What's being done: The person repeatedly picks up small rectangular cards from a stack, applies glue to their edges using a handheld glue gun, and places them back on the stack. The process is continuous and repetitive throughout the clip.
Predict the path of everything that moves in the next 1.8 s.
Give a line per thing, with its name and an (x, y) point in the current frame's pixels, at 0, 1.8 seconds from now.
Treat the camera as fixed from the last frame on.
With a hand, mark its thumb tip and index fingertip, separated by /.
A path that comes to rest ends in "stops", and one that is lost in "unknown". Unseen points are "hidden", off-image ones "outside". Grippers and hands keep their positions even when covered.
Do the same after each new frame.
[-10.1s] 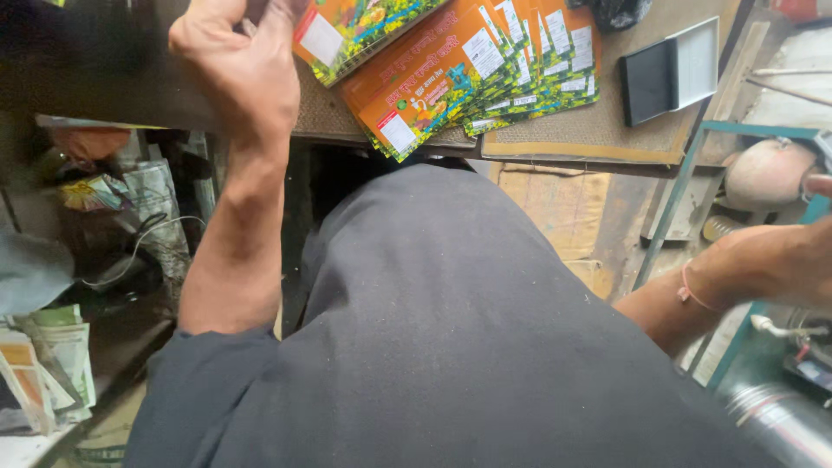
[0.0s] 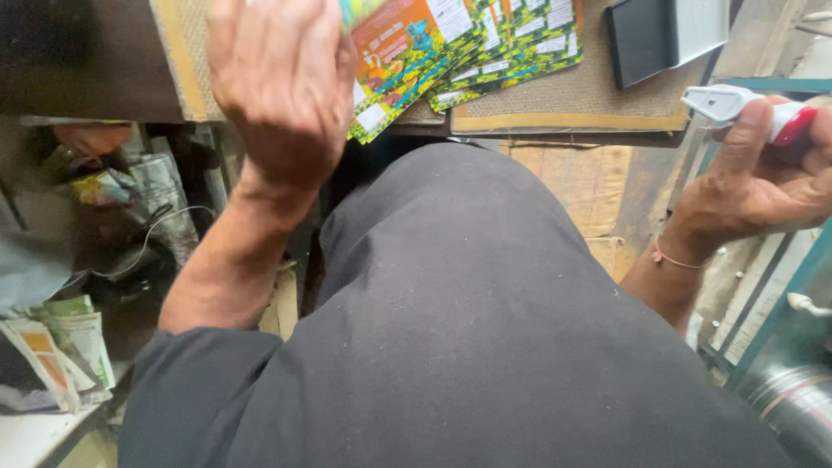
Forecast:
white and red handheld glue tool: (751, 114) (783, 24)
left hand: (323, 20)/(314, 5) (337, 59)/(332, 71)
right hand: (761, 99)/(810, 100) (802, 12)/outside

